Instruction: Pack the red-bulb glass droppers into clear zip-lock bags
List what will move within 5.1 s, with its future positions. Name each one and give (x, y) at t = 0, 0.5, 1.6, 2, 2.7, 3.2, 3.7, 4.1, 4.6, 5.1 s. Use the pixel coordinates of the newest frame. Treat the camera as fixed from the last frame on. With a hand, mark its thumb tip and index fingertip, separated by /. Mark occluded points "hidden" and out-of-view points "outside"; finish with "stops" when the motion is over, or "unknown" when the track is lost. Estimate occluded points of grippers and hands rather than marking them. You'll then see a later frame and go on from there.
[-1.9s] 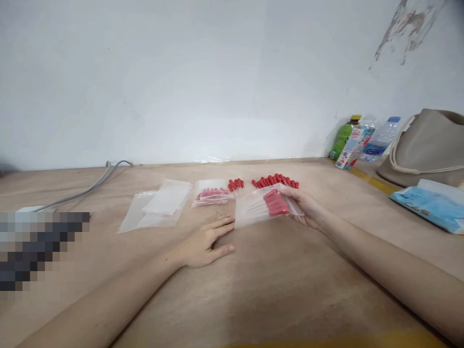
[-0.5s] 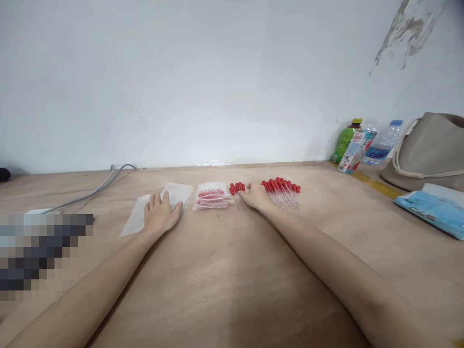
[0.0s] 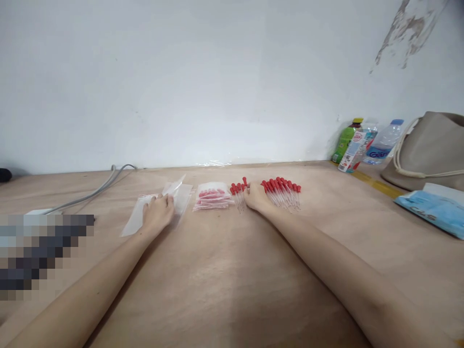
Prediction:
clear zip-lock bag: (173, 196) (257, 266) (248, 254) (248, 251) (244, 247) (246, 243) (245, 240) (248, 236) (247, 232) (245, 229)
red-bulb glass dropper: (246, 189) (300, 199) (280, 211) (265, 220) (255, 239) (247, 241) (246, 239) (246, 237) (250, 238) (250, 238)
red-bulb glass dropper: hidden hidden hidden hidden hidden hidden hidden (244, 194) (244, 194) (265, 197)
left hand: (172, 196)/(172, 200) (232, 251)/(250, 251) (249, 261)/(255, 240) (247, 262)/(254, 229) (240, 259)/(245, 235) (240, 264)/(247, 232) (240, 260)/(247, 230) (237, 248)/(245, 226) (234, 246)/(237, 223) (232, 243)/(234, 221)
right hand: (246, 190)/(245, 190) (288, 202)/(301, 186) (283, 201)/(288, 198) (272, 212)/(273, 211) (266, 240)/(260, 238) (262, 244)/(257, 239) (262, 242)/(257, 239) (265, 229)/(264, 231) (243, 193)/(246, 189) unknown

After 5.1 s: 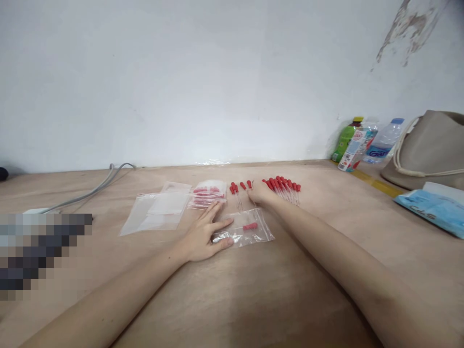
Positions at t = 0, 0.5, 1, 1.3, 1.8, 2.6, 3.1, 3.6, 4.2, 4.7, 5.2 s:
clear zip-lock bag: (244, 228) (250, 230) (251, 230) (251, 229) (250, 229) (253, 229) (251, 229) (252, 229) (251, 227) (253, 231) (253, 231)
red-bulb glass dropper: (264, 196) (293, 200) (284, 211) (265, 222) (249, 233) stops
red-bulb glass dropper: hidden hidden hidden hidden (260, 194) (256, 190) (289, 204) (266, 222) (248, 229) stops
red-bulb glass dropper: hidden hidden hidden hidden hidden hidden hidden hidden (236, 192) (239, 192) (254, 187)

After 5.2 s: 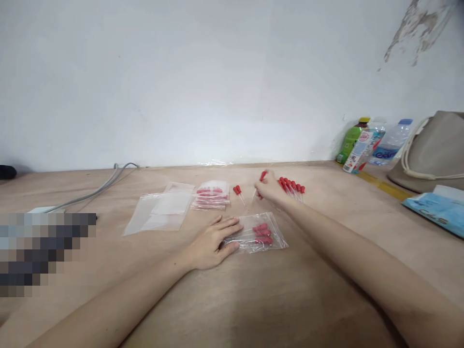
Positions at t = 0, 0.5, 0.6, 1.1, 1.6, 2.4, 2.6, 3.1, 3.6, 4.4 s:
red-bulb glass dropper: (257, 188) (285, 207) (283, 208) (272, 216) (258, 225) (249, 226) stops
red-bulb glass dropper: (241, 196) (241, 196) (241, 196) (241, 196) (241, 196) (241, 196) (242, 195) (267, 186) (285, 203) (259, 221)
right hand: (256, 187)/(259, 175) (286, 202)/(295, 196) (284, 203)/(292, 198) (283, 211)/(283, 209) (273, 222)/(277, 219) (248, 195)/(250, 191) (235, 186)/(238, 185) (264, 183)/(270, 170) (285, 199)/(295, 195) (268, 219)/(269, 218)

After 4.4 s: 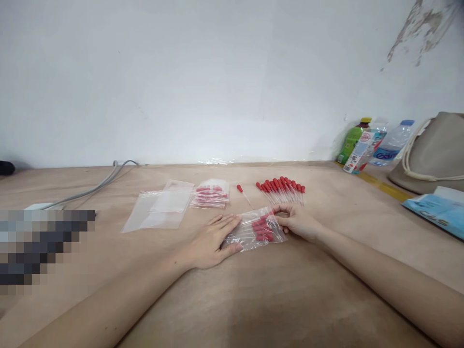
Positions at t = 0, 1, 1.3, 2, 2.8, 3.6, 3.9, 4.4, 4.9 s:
clear zip-lock bag: (254, 229) (255, 230) (267, 196) (254, 195) (242, 194) stops
clear zip-lock bag: (172, 197) (172, 197) (172, 197) (175, 194) (169, 194) (253, 256) (233, 246) (238, 241) (238, 240)
red-bulb glass dropper: hidden hidden hidden (262, 190) (263, 189) (272, 215) (273, 216) (296, 207) (281, 215)
right hand: (267, 218)/(268, 217) (260, 217)/(262, 220) (279, 183)/(274, 185) unknown

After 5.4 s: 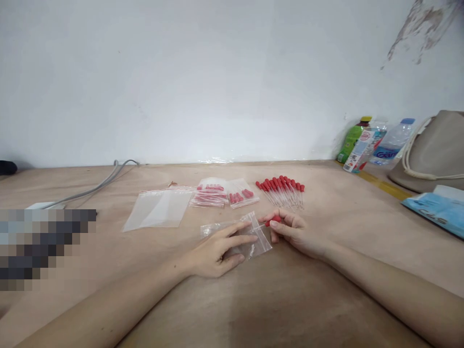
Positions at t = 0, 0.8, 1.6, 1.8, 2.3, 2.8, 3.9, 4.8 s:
clear zip-lock bag: (239, 237) (249, 239) (255, 232) (252, 231) (256, 231) stops
red-bulb glass dropper: (264, 225) (255, 233) (259, 234) (257, 239) stops
red-bulb glass dropper: hidden hidden hidden hidden hidden (273, 190) (272, 226) (256, 238)
left hand: (241, 258)/(258, 239) (243, 256)/(251, 230) (241, 252)/(248, 230) (241, 251)/(249, 231) (240, 248)/(251, 237) (233, 246)/(251, 237) (238, 248)/(250, 225) (240, 246)/(252, 231)
right hand: (271, 222)/(268, 221) (270, 234)/(264, 224) (278, 236)/(276, 231) (274, 237)/(274, 240) (277, 198)/(280, 202) (270, 190)/(271, 192) (283, 229)/(277, 228) (268, 192)/(268, 189)

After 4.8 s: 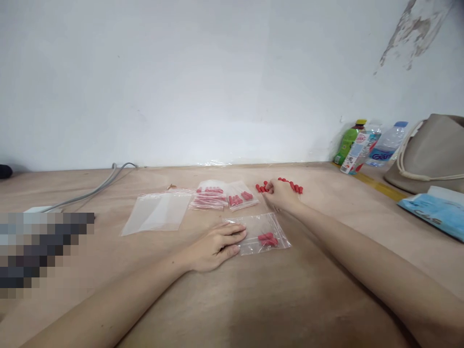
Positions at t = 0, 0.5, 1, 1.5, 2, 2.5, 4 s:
red-bulb glass dropper: (268, 191) (268, 188) (284, 211) (271, 225) (253, 235) stops
red-bulb glass dropper: hidden hidden (268, 196) (268, 196) (268, 196) (268, 196) (265, 229)
right hand: (267, 194)/(267, 191) (268, 190)/(270, 179) (287, 209)/(295, 202) (283, 226)/(282, 224) (273, 228)/(273, 225) (267, 193)/(269, 197) (281, 226)/(280, 220)

